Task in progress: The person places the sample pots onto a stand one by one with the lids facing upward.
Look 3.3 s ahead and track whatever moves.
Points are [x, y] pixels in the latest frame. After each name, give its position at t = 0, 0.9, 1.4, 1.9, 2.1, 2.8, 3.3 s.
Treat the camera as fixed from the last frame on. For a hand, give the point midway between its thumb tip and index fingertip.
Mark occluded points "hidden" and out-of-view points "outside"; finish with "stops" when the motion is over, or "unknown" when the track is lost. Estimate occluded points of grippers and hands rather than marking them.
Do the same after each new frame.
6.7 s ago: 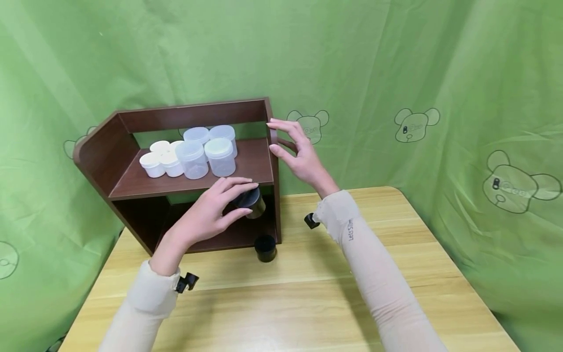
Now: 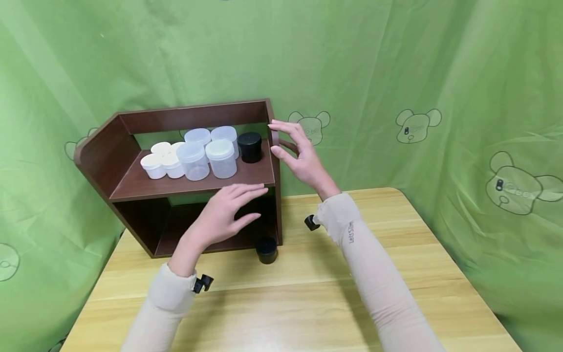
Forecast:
black sample pot: [267, 250] [267, 250] [266, 250] [263, 243] [262, 238] [256, 212] [253, 192]
left hand: [278, 202] [283, 245] [284, 245] [282, 238] [280, 233] [273, 209] [269, 191]

